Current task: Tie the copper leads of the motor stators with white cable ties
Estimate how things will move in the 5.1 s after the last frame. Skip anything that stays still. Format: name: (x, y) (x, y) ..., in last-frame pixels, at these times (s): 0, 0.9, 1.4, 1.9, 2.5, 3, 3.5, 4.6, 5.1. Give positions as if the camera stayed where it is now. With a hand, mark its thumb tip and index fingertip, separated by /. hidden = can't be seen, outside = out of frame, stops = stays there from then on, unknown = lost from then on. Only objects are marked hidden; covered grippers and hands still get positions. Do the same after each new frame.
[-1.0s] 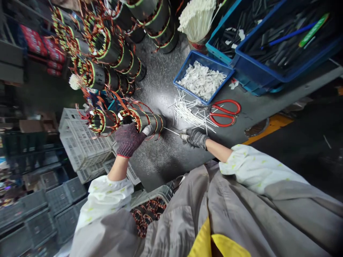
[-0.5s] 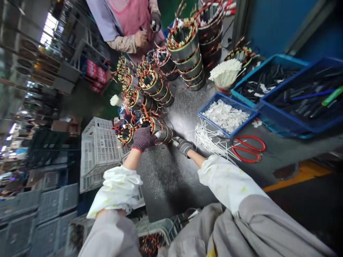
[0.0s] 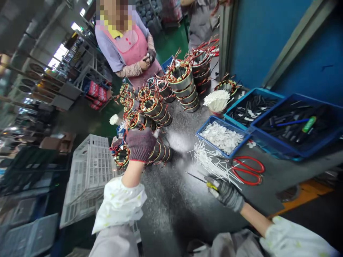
stack of wound motor stators with long leads: (183, 85) (179, 94) (182, 93) (180, 114) (177, 145) (180, 155) (180, 152) stops
yellow and black handled awl: (211, 186) (210, 177) (210, 175) (210, 175) (212, 174) (231, 182) (240, 196) (230, 179) (228, 175)
left hand: (160, 131)/(150, 135) (182, 99)/(176, 93) (181, 91)/(176, 89) unknown
right hand: (210, 186)/(203, 180) (213, 179)/(207, 172) (213, 179)/(208, 172) (211, 178)/(207, 171) (212, 177)/(207, 170) (237, 192)/(224, 181) (255, 205)/(227, 186) (243, 187)/(226, 172) (228, 181)/(216, 171)

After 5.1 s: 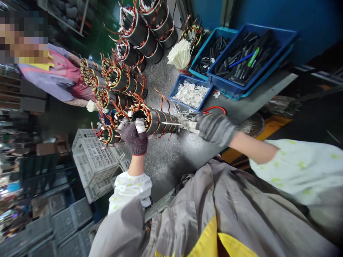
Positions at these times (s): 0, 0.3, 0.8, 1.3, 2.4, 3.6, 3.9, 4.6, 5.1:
yellow and black handled awl: (186, 126) (180, 132) (186, 121) (191, 124) (191, 127) (195, 131) (195, 129) (191, 127) (179, 128)
left hand: (137, 123)/(143, 127) (136, 123)/(142, 130) (156, 128)/(147, 125) (154, 129)/(146, 127) (154, 131)/(147, 133) (157, 123)/(150, 120) (157, 122)/(150, 122) (157, 117)/(144, 124) (152, 118)/(144, 122)
right hand: (185, 129)/(178, 126) (180, 133)/(174, 131) (190, 123)/(186, 120) (192, 124)/(189, 119) (198, 130)/(191, 126) (199, 135)/(194, 131) (195, 135)/(191, 131) (192, 129)/(186, 127) (177, 135)/(179, 131)

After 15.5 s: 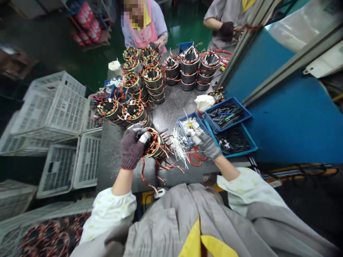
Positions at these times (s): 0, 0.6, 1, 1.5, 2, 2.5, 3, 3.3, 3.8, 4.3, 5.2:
right hand: (193, 136)/(190, 135) (164, 131)/(162, 131) (166, 131)/(163, 131) (166, 143)/(168, 145) (222, 139)/(224, 136) (219, 137)/(216, 136) (171, 138)/(168, 138) (169, 139)/(166, 138) (208, 140)/(206, 140) (224, 138)/(220, 137) (166, 144)/(166, 145)

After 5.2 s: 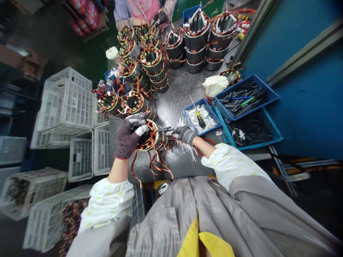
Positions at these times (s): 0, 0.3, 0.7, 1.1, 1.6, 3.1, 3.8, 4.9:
stack of wound motor stators with long leads: (150, 136) (150, 136) (151, 137) (151, 138) (150, 138) (136, 151) (150, 142) (151, 141)
single wound stator ring: hidden hidden hidden hidden hidden (113, 149) (131, 155) (131, 155)
left hand: (146, 127)/(142, 123) (146, 127)/(143, 124) (146, 128)/(144, 125) (146, 128)/(144, 125) (146, 128)/(143, 126) (107, 147)/(123, 141) (149, 144)/(151, 138) (147, 139)/(140, 128)
right hand: (169, 136)/(170, 137) (176, 134)/(173, 134) (176, 133)/(172, 134) (174, 138)/(177, 137) (172, 137)/(173, 134) (150, 127)/(150, 144) (165, 145)/(161, 138) (141, 112)/(146, 123)

